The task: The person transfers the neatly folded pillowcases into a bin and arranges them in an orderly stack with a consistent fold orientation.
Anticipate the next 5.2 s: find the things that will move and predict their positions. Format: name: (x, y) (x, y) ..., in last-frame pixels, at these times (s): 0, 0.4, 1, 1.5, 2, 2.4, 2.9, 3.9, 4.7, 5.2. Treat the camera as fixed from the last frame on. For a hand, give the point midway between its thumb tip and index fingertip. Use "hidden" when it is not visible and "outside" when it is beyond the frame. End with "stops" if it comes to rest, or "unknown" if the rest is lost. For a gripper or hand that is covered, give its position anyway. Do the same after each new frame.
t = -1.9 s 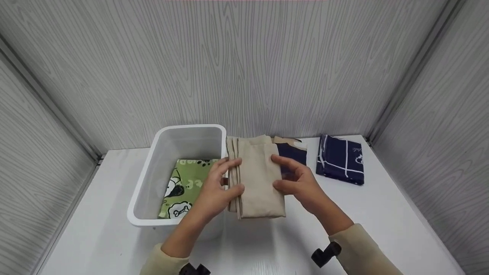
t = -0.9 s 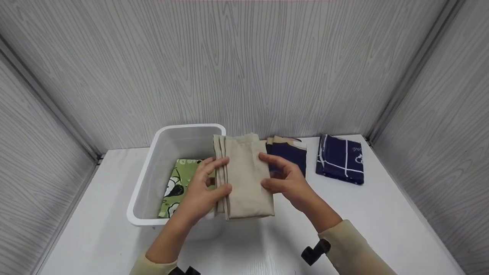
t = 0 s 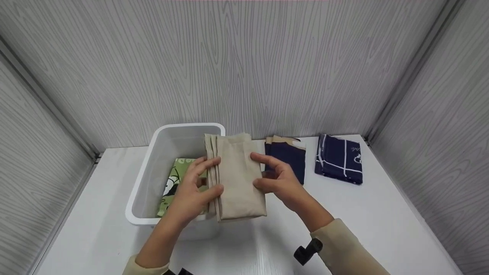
folded beige pillowcase: (236, 177) (233, 176) (229, 175) (224, 174) (220, 174) (220, 174) (216, 174) (207, 172) (200, 171) (196, 170)
left hand: (219, 168) (217, 168) (213, 166) (208, 165) (204, 165) (205, 165) (201, 165) (191, 163) (185, 161) (182, 161)
right hand: (250, 166) (248, 165) (243, 164) (238, 164) (234, 164) (235, 164) (230, 163) (221, 162) (215, 162) (211, 162)

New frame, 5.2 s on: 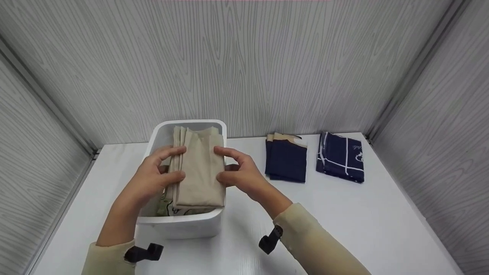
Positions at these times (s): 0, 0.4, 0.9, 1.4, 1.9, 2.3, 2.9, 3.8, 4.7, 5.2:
folded beige pillowcase: (198, 168) (196, 167) (192, 166) (189, 166) (187, 166) (188, 166) (187, 168) (189, 172) (193, 185) (193, 185)
left hand: (183, 158) (181, 157) (177, 157) (174, 157) (174, 157) (175, 157) (174, 158) (169, 156) (183, 152) (216, 160)
right hand: (213, 160) (211, 159) (206, 158) (203, 157) (199, 156) (198, 156) (199, 156) (202, 153) (231, 149) (250, 155)

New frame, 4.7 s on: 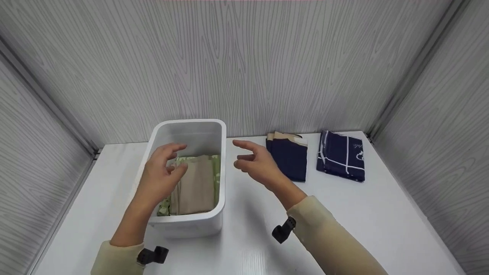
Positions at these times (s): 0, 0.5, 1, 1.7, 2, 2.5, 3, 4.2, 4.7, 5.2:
folded navy and tan pillowcase: (287, 157) (287, 157) (287, 157) (287, 157) (287, 157) (287, 157) (287, 156) (285, 167) (284, 170) (283, 173)
left hand: (183, 152) (216, 159) (260, 181) (271, 187) (274, 184) (278, 179) (278, 181) (279, 191) (280, 194) (281, 201)
right hand: (230, 148) (250, 155) (271, 163) (290, 175) (293, 177) (288, 178) (286, 180) (284, 195) (285, 199) (286, 203)

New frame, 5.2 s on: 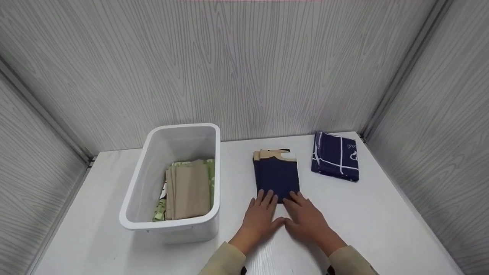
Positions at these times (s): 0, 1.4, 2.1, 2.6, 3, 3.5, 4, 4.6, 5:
folded navy and tan pillowcase: (277, 175) (275, 180) (275, 181) (275, 184) (276, 186) (277, 186) (277, 188) stops
left hand: (277, 203) (274, 206) (250, 179) (246, 180) (247, 179) (247, 179) (247, 181) (249, 180) (251, 178)
right hand: (282, 204) (283, 206) (301, 183) stops

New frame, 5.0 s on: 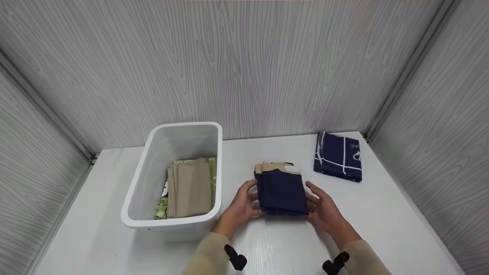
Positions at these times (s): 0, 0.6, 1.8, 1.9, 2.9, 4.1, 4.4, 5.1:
left hand: (253, 178) (253, 175) (260, 180) (260, 179) (264, 186) (266, 187) (266, 183) (264, 178)
right hand: (305, 180) (300, 180) (297, 186) (297, 187) (297, 193) (299, 191) (300, 189) (299, 184)

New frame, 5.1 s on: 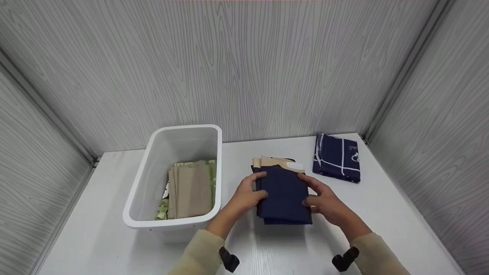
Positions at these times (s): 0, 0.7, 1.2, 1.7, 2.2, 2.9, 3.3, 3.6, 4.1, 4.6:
folded navy and tan pillowcase: (281, 190) (283, 187) (284, 183) (282, 179) (277, 176) (268, 172) (265, 171) (261, 169) (254, 168) (244, 166)
left hand: (263, 179) (264, 175) (264, 171) (262, 168) (258, 164) (248, 160) (244, 160) (240, 159) (231, 157) (222, 156)
right hand: (298, 185) (299, 180) (299, 177) (298, 173) (295, 170) (287, 165) (284, 164) (280, 162) (272, 159) (264, 158)

